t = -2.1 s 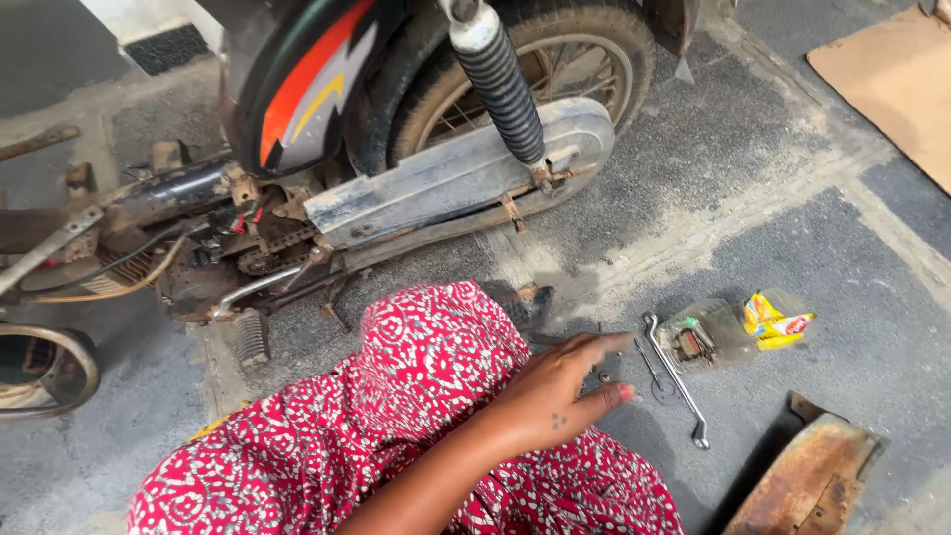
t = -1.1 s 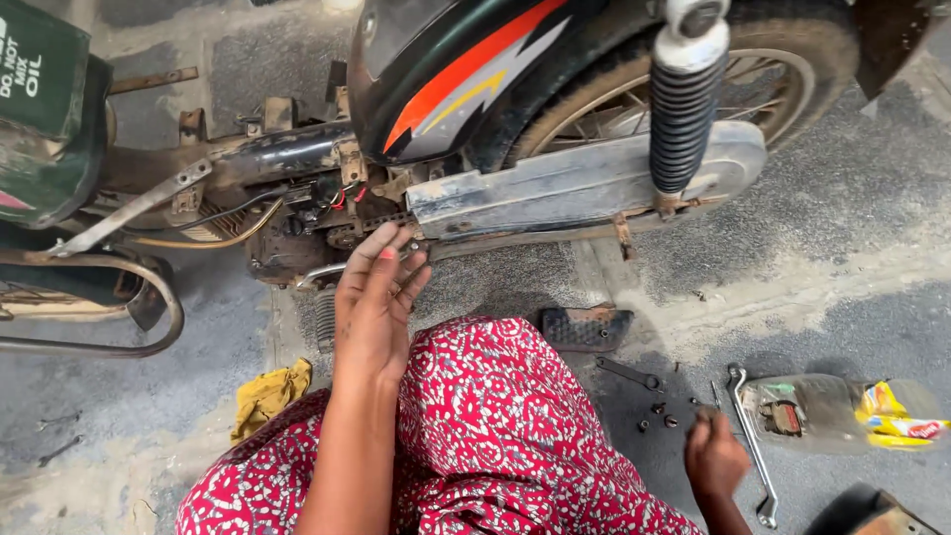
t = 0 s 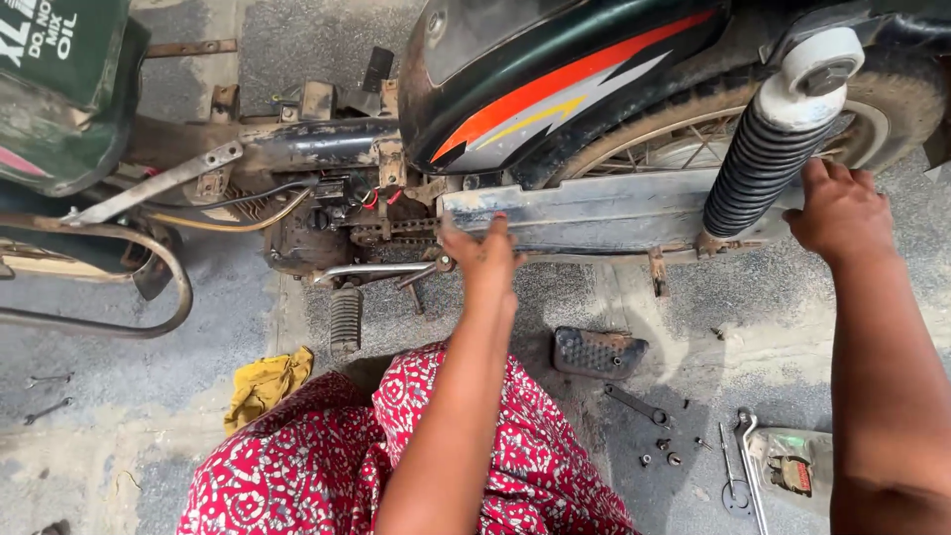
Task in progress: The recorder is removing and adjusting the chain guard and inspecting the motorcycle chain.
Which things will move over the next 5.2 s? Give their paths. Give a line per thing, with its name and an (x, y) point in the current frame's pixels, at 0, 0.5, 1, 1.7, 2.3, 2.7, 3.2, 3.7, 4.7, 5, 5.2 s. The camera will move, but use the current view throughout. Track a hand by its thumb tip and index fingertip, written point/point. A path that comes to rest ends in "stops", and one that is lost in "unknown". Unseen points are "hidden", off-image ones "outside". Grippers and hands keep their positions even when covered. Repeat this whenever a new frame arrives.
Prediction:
left hand: (504, 220)/(448, 209) (520, 220)/(453, 202) (528, 221)/(459, 194) (551, 218)/(484, 177) (554, 212)/(485, 174) (544, 211)/(491, 177) (537, 214)/(494, 180) (528, 217)/(500, 180) (496, 227)/(488, 214) (491, 230)/(484, 221) (484, 230)/(485, 219)
right hand: (786, 217)/(810, 170) (797, 208)/(818, 163) (793, 201)/(823, 164) (795, 201)/(830, 168) (798, 206)/(840, 174) (792, 204)/(828, 166) (767, 189)/(797, 168) (780, 268)/(790, 271) (593, 245)/(575, 235) stops

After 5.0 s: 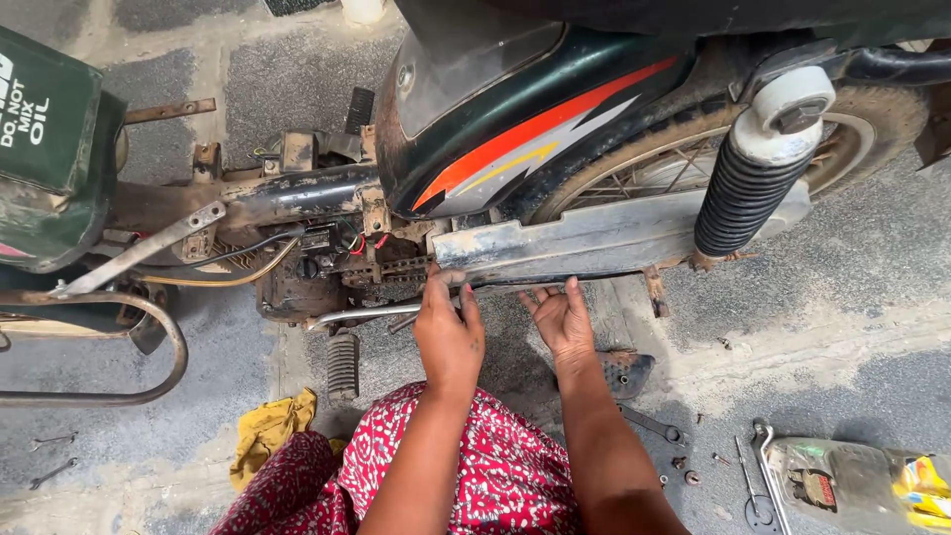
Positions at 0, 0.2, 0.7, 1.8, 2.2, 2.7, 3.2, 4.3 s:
grey upper chain guard: (618, 236) (619, 236) (618, 237) (614, 246) (613, 247) (619, 246) (622, 254) (628, 255)
left hand: (464, 286)/(456, 278) (457, 286)/(457, 275) (453, 272)/(439, 282) (457, 257)/(445, 281) (470, 265)/(451, 266) (494, 281)/(466, 262) (499, 289)/(465, 262) (505, 293)/(473, 263)
right hand: (574, 278)/(557, 262) (572, 278)/(556, 264) (571, 281)/(564, 274) (738, 275)/(723, 276) (752, 262)/(718, 277) (752, 248)/(738, 271) (698, 310)/(699, 305) (628, 325)/(628, 290)

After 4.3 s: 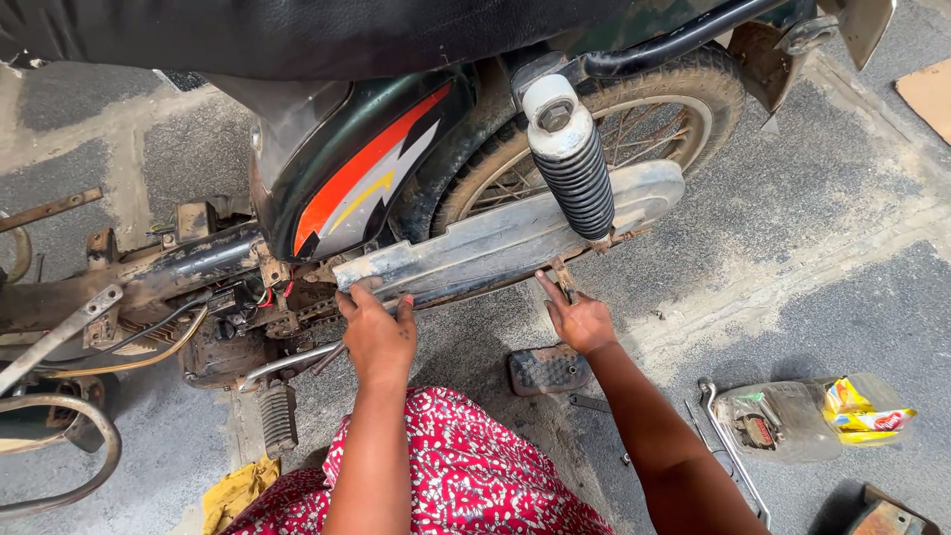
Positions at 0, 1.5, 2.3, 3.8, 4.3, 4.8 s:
left hand: (406, 300)/(368, 278) (405, 300)/(373, 280) (406, 301)/(369, 281) (481, 311)/(448, 300) (462, 317)/(467, 316) (460, 308)/(483, 324)
right hand: (550, 305)/(540, 273) (512, 299)/(527, 275) (511, 294)/(525, 275) (512, 305)/(529, 301) (516, 299)/(529, 299) (520, 307)/(524, 292)

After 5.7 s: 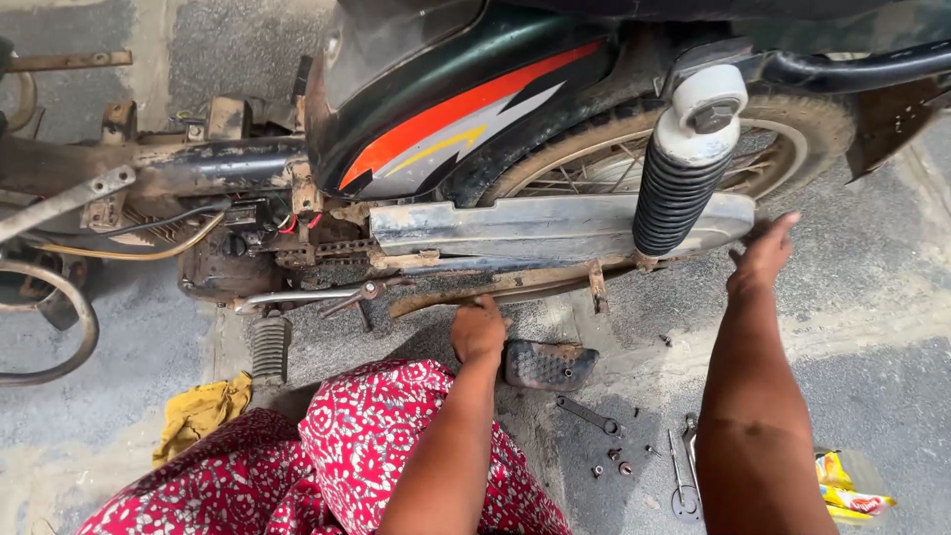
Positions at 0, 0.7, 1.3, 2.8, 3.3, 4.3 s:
dirty brown lower chain guard: (538, 284) (540, 283) (538, 281) (539, 289) (534, 290) (509, 290)
left hand: (482, 293)/(503, 326) (482, 288)/(497, 307) (479, 292)/(490, 304) (480, 294)/(503, 316) (488, 298)/(504, 324) (486, 286)/(510, 317)
right hand: (796, 212)/(753, 216) (806, 196)/(783, 201) (801, 198)/(781, 199) (706, 261)/(718, 250) (474, 251)/(495, 208) (488, 287)/(476, 212)

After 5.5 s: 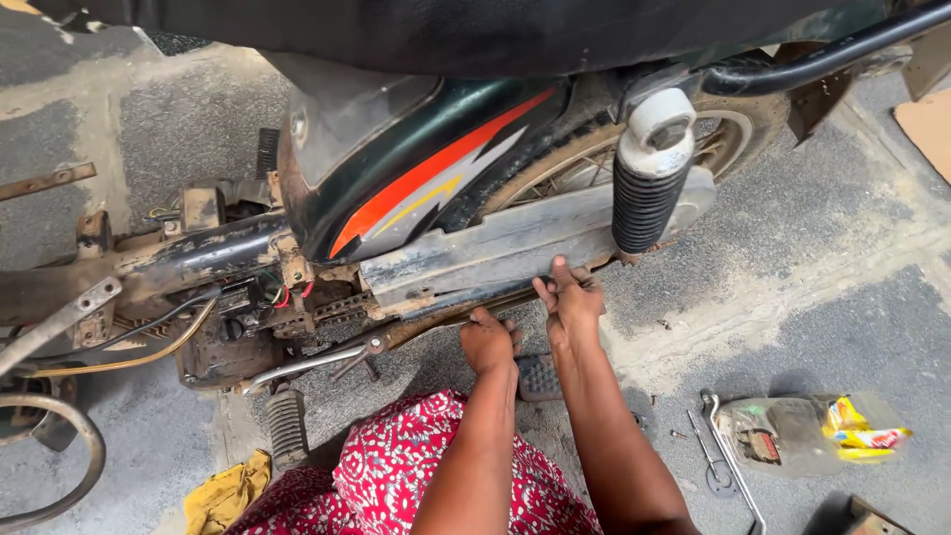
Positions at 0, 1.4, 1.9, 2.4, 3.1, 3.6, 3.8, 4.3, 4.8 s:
grey upper chain guard: (538, 241) (501, 231) (496, 230) (500, 238) (494, 238) (509, 235) (509, 238) (513, 250) (512, 248)
left hand: (480, 307)/(502, 322) (534, 288)/(564, 215) (533, 276)/(567, 215) (537, 269)/(574, 219) (532, 274)/(567, 222) (552, 280)/(567, 213) (552, 272)/(574, 210) (566, 283)/(579, 221) (560, 284)/(571, 219)
right hand: (560, 258)/(563, 274) (546, 276)/(540, 268) (560, 285)/(556, 268) (663, 259)/(669, 255) (688, 206)/(683, 197) (695, 203)/(697, 194) (695, 203)/(697, 194) (696, 196)/(690, 188) (693, 197)/(690, 189)

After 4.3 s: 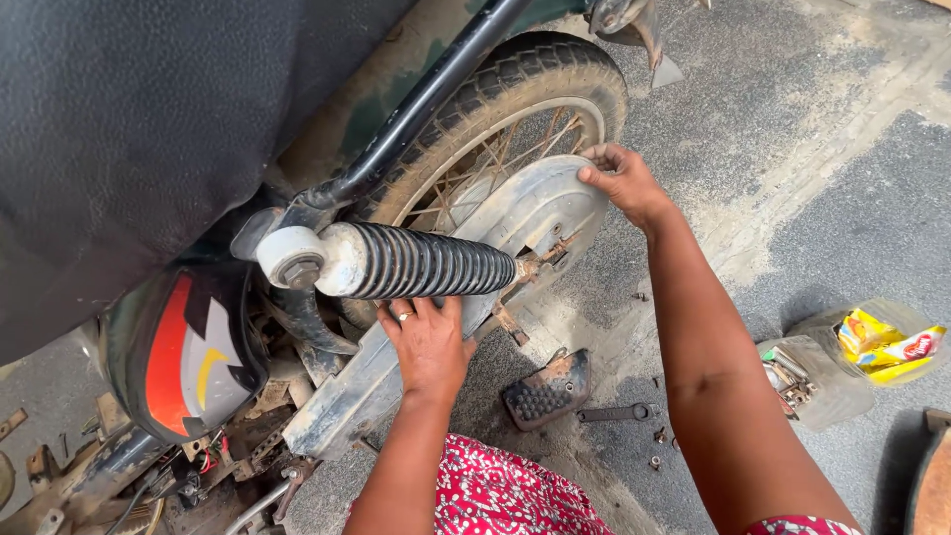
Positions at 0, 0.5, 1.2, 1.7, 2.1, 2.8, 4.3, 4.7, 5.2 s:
grey upper chain guard: (450, 297) (449, 294) (448, 287) (436, 289) (432, 324) (366, 388) (449, 252) (457, 244) (458, 243)
dirty brown lower chain guard: (471, 319) (471, 319) (471, 319) (471, 319) (471, 319) (471, 319) (508, 306) stops
left hand: (470, 344)/(446, 282) (467, 346)/(440, 282) (463, 338)/(437, 271) (445, 316)/(430, 266) (494, 340)/(434, 261) (338, 450)/(309, 392) (459, 234)/(434, 213) (459, 234)/(433, 213) (451, 227)/(441, 215)
right hand: (577, 175)/(579, 160) (577, 177)/(580, 161) (586, 170)/(586, 151) (592, 165)/(600, 141) (720, 451)/(721, 448) (656, 308)/(661, 256) (574, 224)/(550, 224) (582, 223)/(559, 220) (590, 220)/(559, 220)

